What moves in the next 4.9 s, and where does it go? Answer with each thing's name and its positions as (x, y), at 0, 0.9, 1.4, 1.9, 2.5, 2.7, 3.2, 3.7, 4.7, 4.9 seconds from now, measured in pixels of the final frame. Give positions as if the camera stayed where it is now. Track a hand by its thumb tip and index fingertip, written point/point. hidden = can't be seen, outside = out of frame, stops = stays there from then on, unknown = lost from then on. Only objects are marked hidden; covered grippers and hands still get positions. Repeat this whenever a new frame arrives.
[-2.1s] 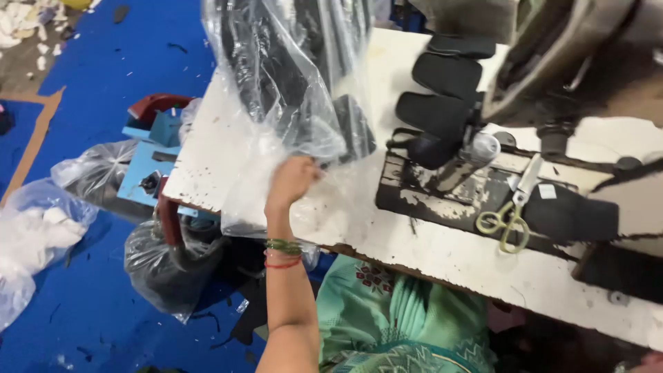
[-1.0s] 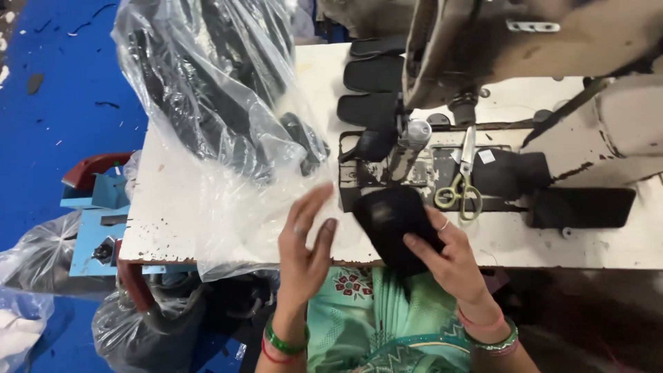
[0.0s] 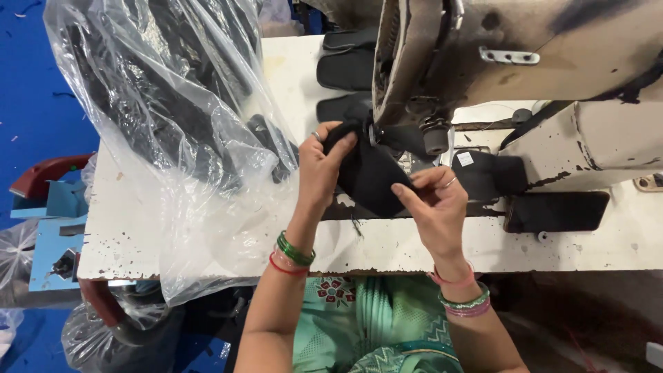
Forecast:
black padded shoe tongue: (368, 171) (355, 140) (353, 139) (339, 129) (333, 157) (334, 161) (328, 157) (336, 171) (348, 167) (345, 161)
left hand: (352, 136)/(353, 132) (366, 163)/(360, 130) (366, 169)/(359, 124) (361, 160)/(342, 119) (350, 179)/(351, 162) (356, 181)/(351, 161) (316, 166)/(277, 146) (328, 183)/(310, 163) (355, 195)/(326, 175) (352, 188)/(324, 169)
right hand: (398, 189)/(417, 185) (657, 162)/(661, 154) (569, 192)/(581, 185) (408, 246)/(407, 238) (368, 178)/(356, 179) (370, 183)/(359, 181) (371, 172)/(364, 184) (370, 174)/(361, 183) (384, 177)/(401, 161) (408, 178)/(415, 168)

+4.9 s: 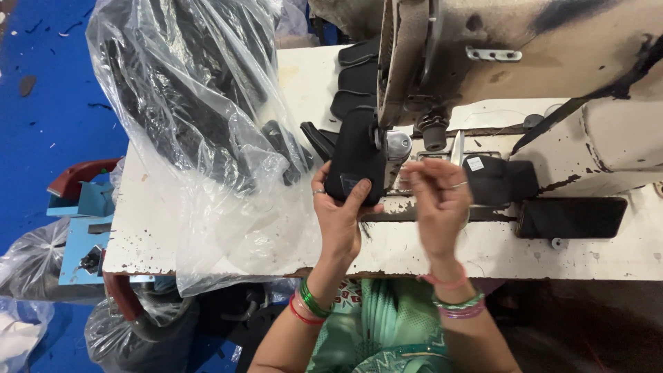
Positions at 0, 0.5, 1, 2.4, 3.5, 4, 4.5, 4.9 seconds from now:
black padded shoe tongue: (357, 157) (353, 126) (359, 137) (359, 137) (359, 137) hidden hidden hidden
black padded shoe tongue: hidden hidden hidden (390, 228) (386, 228) (381, 163) (368, 145) (363, 141)
left hand: (364, 181)/(337, 164) (360, 146)/(331, 119) (240, 201)/(242, 198) (360, 247)/(357, 203) (376, 206)/(373, 189) (372, 136)/(367, 124) (347, 137)/(322, 111) (371, 162)/(365, 132)
right hand: (418, 172)/(425, 162) (651, 167)/(651, 159) (557, 192)/(560, 188) (405, 237)/(422, 218) (422, 251)/(426, 248) (417, 187)/(419, 183) (396, 172)/(411, 173) (626, 167)/(612, 153)

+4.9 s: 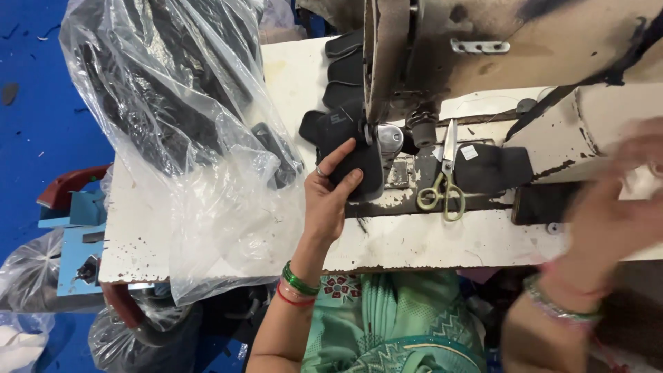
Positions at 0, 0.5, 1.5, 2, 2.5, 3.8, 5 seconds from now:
black padded shoe tongue: (350, 153) (351, 147) (332, 144) (331, 158) (330, 154) (347, 165) (343, 148)
left hand: (360, 174)/(352, 144) (366, 183)/(355, 135) (373, 183)/(337, 135) (361, 177)/(353, 157) (320, 163)/(280, 143) (357, 190)/(333, 178) (249, 214)/(258, 208)

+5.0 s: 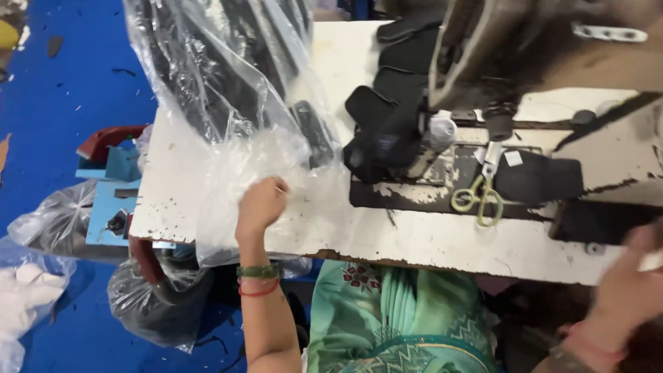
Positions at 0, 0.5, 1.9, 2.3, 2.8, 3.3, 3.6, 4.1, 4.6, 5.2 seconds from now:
clear plastic bag of black fabric pieces: (233, 88) (212, 99) (228, 89) stops
black padded shoe tongue: hidden hidden (332, 233) (400, 234) (430, 217) (415, 158) (408, 146) (402, 133) (405, 130) (406, 119)
left hand: (276, 193)/(285, 187) (271, 162)/(265, 158) (332, 228)/(322, 199) (391, 231)/(388, 207) (415, 212)/(419, 184) (407, 126)/(401, 118) (406, 122)/(391, 98) (416, 154)/(408, 123) (418, 166)/(410, 119) (418, 155)/(415, 104)
right hand: (629, 232)/(635, 223) (455, 239)/(457, 226) (363, 220)/(354, 203) (424, 256)/(435, 242) (471, 241)/(476, 238) (442, 181)/(462, 165) (428, 174)/(446, 165) (615, 168)/(629, 152) unknown

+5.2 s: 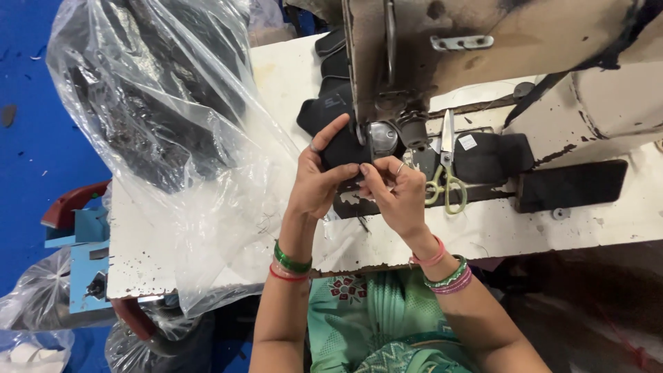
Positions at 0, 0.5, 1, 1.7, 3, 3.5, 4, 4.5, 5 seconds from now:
clear plastic bag of black fabric pieces: (176, 130) (176, 130) (176, 130) (176, 130) (176, 130) (176, 130) (176, 130) (176, 147) (179, 142)
black padded shoe tongue: (340, 135) (326, 124) (318, 148) (317, 157) (326, 160) (306, 132) (300, 161) stops
chain of stitched black shoe tongues: (334, 62) (334, 62) (334, 62) (334, 62) (334, 62) (334, 62) (334, 62) (322, 63) (336, 76)
left hand: (357, 169)/(345, 119) (354, 154)/(335, 107) (348, 170)/(326, 137) (312, 168)/(277, 150) (345, 179)/(319, 171) (328, 149)/(297, 138) (285, 210)/(288, 194) (205, 208)/(168, 192) (209, 127)/(144, 102)
right hand: (367, 166)/(365, 172) (368, 166)/(363, 170) (361, 172)/(358, 182) (363, 153)/(361, 165) (373, 167)/(379, 156) unknown

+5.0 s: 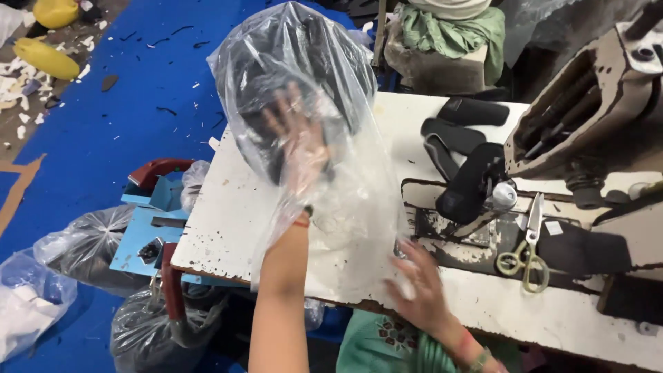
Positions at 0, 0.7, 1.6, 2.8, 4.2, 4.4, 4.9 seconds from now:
clear plastic bag of black fabric pieces: (306, 135) (312, 151) (315, 158) (307, 161) (495, 153) stops
black padded shoe tongue: hidden hidden hidden hidden (479, 259) (488, 268) (489, 301)
stack of black fabric pieces: hidden hidden hidden (326, 241) (484, 246) stops
left hand: (340, 131)/(310, 93) (314, 136)/(291, 116) (335, 159)/(329, 131) (307, 239)/(297, 212) (532, 363)/(559, 288) (523, 298)/(525, 241) (477, 287)/(483, 270)
right hand: (390, 274)/(398, 254) (415, 239)/(405, 226) (426, 270)/(419, 250) (336, 240)/(330, 214) (497, 271)/(523, 255) (507, 282)/(537, 264) (528, 330)/(546, 323)

